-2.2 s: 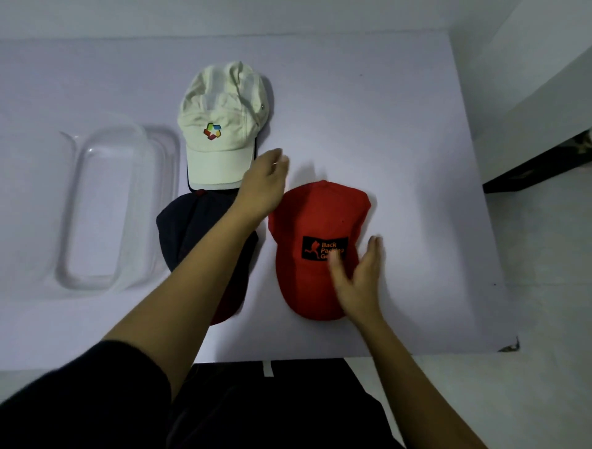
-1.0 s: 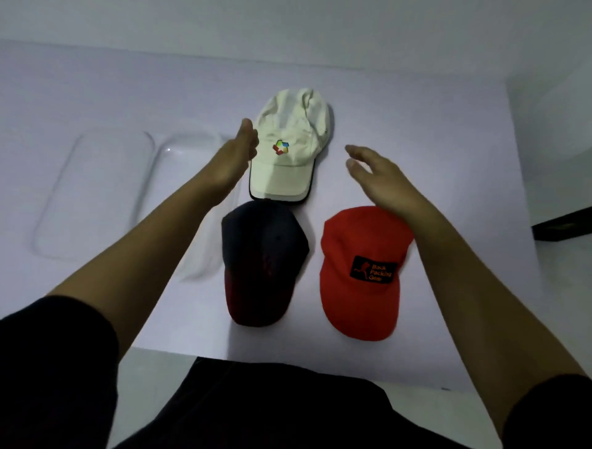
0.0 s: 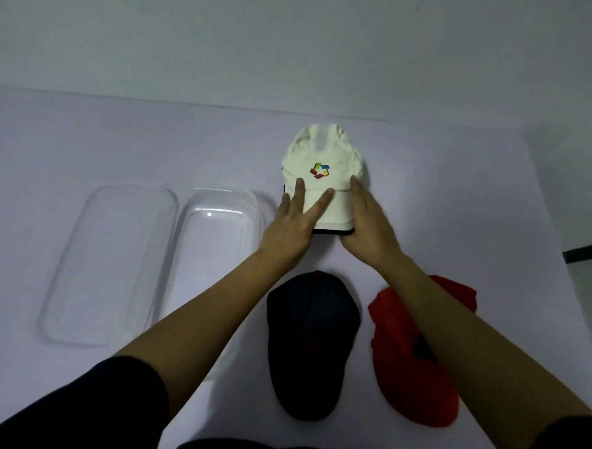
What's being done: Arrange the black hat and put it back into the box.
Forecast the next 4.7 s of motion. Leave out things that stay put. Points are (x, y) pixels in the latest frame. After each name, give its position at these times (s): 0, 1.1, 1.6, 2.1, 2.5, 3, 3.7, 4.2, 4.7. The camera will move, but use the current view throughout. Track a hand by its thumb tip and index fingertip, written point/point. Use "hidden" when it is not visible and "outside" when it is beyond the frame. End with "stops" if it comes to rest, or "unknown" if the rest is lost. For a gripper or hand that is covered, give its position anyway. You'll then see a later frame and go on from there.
white cap with colorful star logo: (321, 176) (353, 177) (388, 167) (365, 191) (362, 222) (370, 218) (340, 233) (359, 261) (342, 227)
left hand: (304, 219)/(326, 184) (334, 223)/(323, 166) (351, 246)/(344, 176) (343, 268)/(349, 189) (345, 274)/(342, 206) (325, 192)/(301, 130) (304, 161)/(323, 155) (324, 185)/(333, 190) (329, 147)/(317, 172)
right hand: (337, 221)/(356, 174) (374, 239)/(370, 192) (374, 242)/(401, 177) (369, 261)/(383, 197) (356, 276)/(379, 209) (371, 279)/(358, 243) (395, 264)/(437, 167) (383, 229)/(374, 208) (369, 157)/(365, 169)

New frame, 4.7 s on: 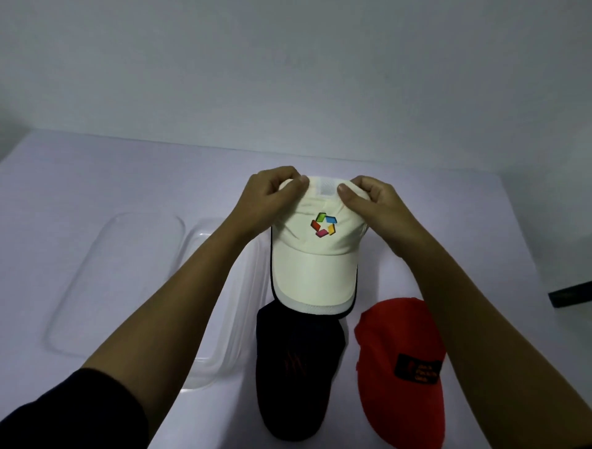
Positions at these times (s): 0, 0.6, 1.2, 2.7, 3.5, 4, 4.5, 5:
left hand: (306, 177)/(299, 198) (307, 196)/(304, 209) (298, 221)/(278, 210) (298, 208)/(297, 206) (300, 206)/(301, 207) (315, 203)/(312, 204) (310, 196)/(302, 192) (299, 313)/(287, 288)
right hand: (339, 185)/(337, 195) (330, 195)/(331, 216) (342, 246)/(345, 213) (339, 211)/(334, 215) (336, 208)/(334, 212) (330, 206)/(331, 212) (331, 204)/(336, 201) (305, 326)/(315, 291)

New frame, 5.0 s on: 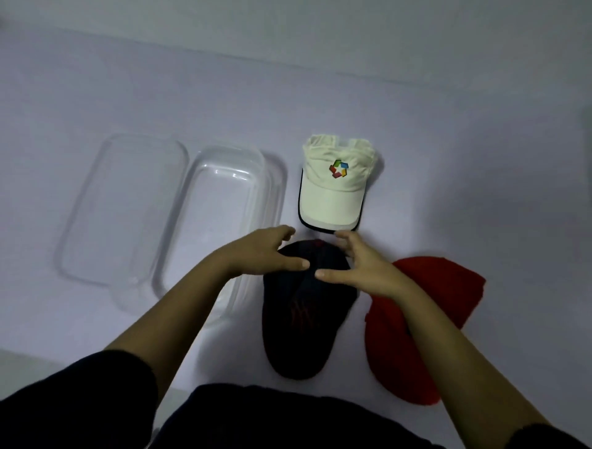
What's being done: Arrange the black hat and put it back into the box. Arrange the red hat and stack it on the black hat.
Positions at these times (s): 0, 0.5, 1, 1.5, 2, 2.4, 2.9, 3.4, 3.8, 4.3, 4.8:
black cap with maroon brim: (304, 308) (304, 308) (300, 305) (166, 258) (185, 252) (193, 253) (198, 259) (198, 259) (198, 259) (198, 259) (185, 254)
red cap with black patch: (414, 326) (414, 326) (414, 326) (414, 326) (414, 326) (414, 326) (414, 326) (416, 322) (401, 320) (222, 165) (112, 102)
left hand: (310, 264)/(298, 233) (304, 299)/(314, 273) (293, 293)/(304, 272) (139, 240)/(173, 227) (185, 229)/(197, 225) (198, 219)/(207, 198) (313, 217)/(318, 190) (432, 301)/(426, 278) (426, 285)/(431, 285) (164, 112)/(216, 98) (84, 57)/(115, 54)
right hand: (315, 277)/(329, 239) (313, 295)/(313, 257) (312, 313)/(302, 272) (236, 235)/(240, 219) (236, 270)/(252, 246) (230, 262)/(252, 243) (348, 256)/(371, 232) (409, 349)/(466, 295) (395, 348)/(452, 290) (243, 297)/(291, 254) (159, 247)/(222, 213)

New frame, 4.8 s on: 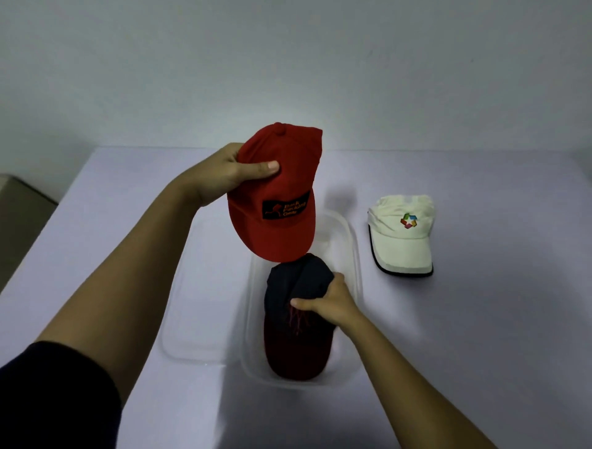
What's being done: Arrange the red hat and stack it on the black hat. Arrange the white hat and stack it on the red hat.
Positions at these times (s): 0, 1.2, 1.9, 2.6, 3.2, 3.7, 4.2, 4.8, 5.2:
white cap with colorful star logo: (402, 233) (402, 233) (402, 233) (402, 233) (402, 233) (402, 233) (413, 229) (381, 208) (299, 153)
red cap with black patch: (276, 193) (307, 244) (300, 247) (303, 252) (327, 255) stops
left hand: (281, 165)/(288, 161) (301, 247)/(309, 253) (283, 244)/(277, 232) (293, 271)/(289, 250) (295, 245)/(287, 217) (397, 209)/(372, 198) (396, 190)/(393, 202) (375, 181)/(371, 190) (275, 133)/(286, 131)
right hand: (287, 309)/(317, 274) (298, 311)/(325, 248) (295, 311)/(318, 241) (306, 278)/(322, 245) (338, 254)/(345, 231) (439, 224)/(442, 225) (432, 221)/(438, 216) (408, 199)/(401, 184) (330, 242)/(335, 229)

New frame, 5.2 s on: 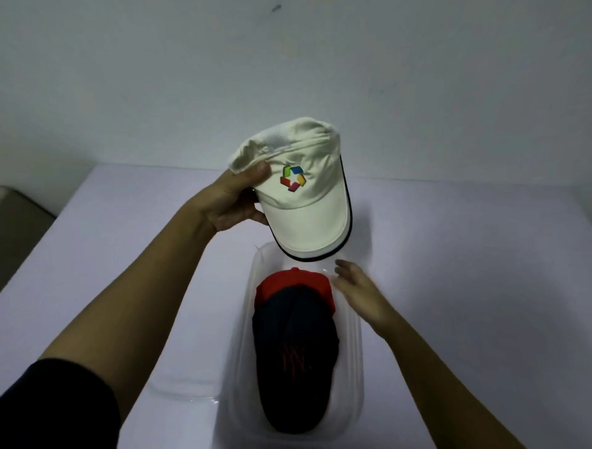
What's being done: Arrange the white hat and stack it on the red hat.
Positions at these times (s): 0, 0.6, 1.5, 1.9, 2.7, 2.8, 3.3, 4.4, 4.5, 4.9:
white cap with colorful star logo: (299, 188) (282, 200) (293, 252) (297, 259) (298, 257) (300, 258) (300, 257) (294, 258) stops
red cap with black patch: (295, 281) (282, 285) (291, 281) stops
transparent plastic lid: (194, 324) (194, 324) (194, 324) (194, 324) (194, 324) (194, 324) (194, 324) (194, 324) (194, 324) (207, 318)
left hand: (276, 171)/(287, 164) (263, 190)/(262, 178) (286, 251)/(284, 245) (294, 257)/(290, 257) (281, 256)/(266, 257) (277, 255)/(267, 253) (279, 251)/(278, 253) (241, 291)/(232, 280) (203, 304)/(176, 300) (185, 319)/(146, 328)
right hand: (328, 276)/(333, 261) (289, 337)/(301, 268) (315, 281)/(329, 241) (322, 251)/(329, 255) (321, 251)/(323, 246) (321, 254)/(325, 251) (323, 259)/(325, 266) (329, 305)/(339, 289) (342, 317)/(355, 300) (345, 334)/(344, 319)

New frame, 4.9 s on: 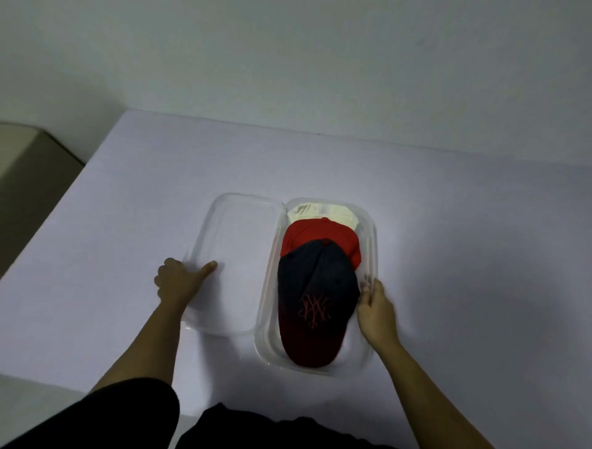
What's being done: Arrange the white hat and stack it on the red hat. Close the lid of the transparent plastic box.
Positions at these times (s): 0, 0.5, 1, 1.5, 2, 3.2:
white cap with colorful star logo: (323, 213) (323, 213) (323, 213) (323, 213) (323, 213) (372, 126)
black cap with maroon brim: (316, 302) (316, 302) (316, 302) (316, 302) (316, 302) (359, 197)
red cap with black patch: (320, 233) (320, 233) (320, 233) (320, 233) (320, 233) (369, 142)
transparent plastic box: (318, 287) (318, 287) (318, 287) (318, 287) (319, 289) (364, 190)
transparent plastic lid: (233, 264) (223, 183) (325, 280) (320, 285) (319, 283) (366, 182)
left hand: (214, 262)/(177, 267) (187, 182)/(157, 147) (290, 252)/(274, 237) (286, 258)/(277, 234) (285, 262)/(280, 237) (328, 211)/(323, 208)
right hand: (366, 289)/(365, 277) (340, 235)/(360, 215) (372, 260)/(390, 243) (363, 269)/(377, 256) (360, 269)/(378, 249) (387, 223)/(394, 219)

